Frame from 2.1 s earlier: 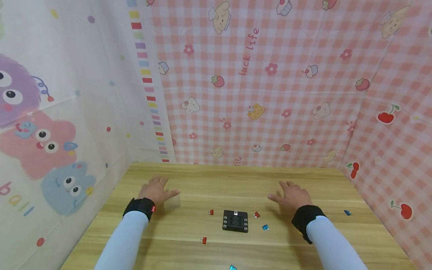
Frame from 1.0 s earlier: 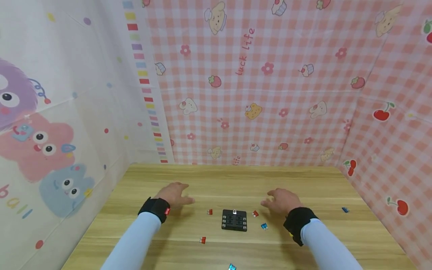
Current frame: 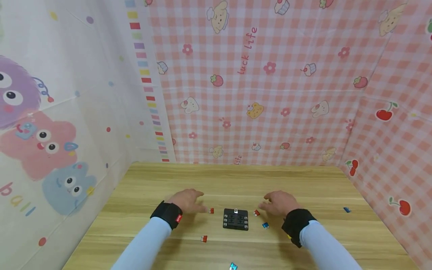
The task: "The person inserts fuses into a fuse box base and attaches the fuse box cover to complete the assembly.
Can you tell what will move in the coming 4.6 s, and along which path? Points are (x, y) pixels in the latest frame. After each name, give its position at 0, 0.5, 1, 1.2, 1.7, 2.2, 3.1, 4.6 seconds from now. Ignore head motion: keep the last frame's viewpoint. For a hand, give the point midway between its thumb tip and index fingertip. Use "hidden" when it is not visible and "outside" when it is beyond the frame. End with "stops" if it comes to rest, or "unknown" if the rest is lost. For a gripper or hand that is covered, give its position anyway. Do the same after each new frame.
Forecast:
left hand: (205, 199) (210, 202) (215, 204) (216, 204) (221, 207) (224, 211) (226, 212) (228, 215)
right hand: (259, 200) (256, 203) (253, 208) (253, 211) (253, 210) (252, 211) (251, 209) (250, 206)

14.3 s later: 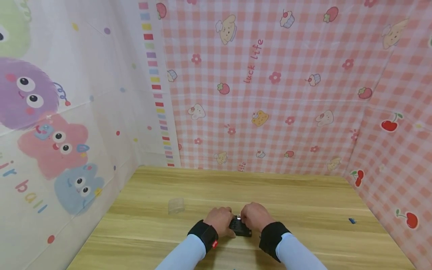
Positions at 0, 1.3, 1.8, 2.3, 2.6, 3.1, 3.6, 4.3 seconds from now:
right hand: (241, 217) (241, 218) (241, 215) (254, 207) (268, 207) (284, 207) (290, 206) (304, 208)

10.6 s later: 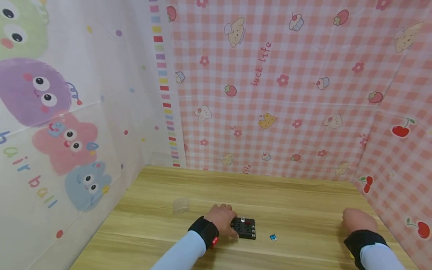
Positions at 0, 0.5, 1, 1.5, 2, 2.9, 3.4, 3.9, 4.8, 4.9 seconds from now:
blue blade fuse: hidden hidden hidden (311, 210) (302, 210) (291, 208) (288, 209) (281, 213) (268, 216) (267, 215)
right hand: (337, 219) (326, 215) (312, 211) (305, 209) (297, 208) (286, 207) (282, 208) (276, 210) (265, 214) (263, 214)

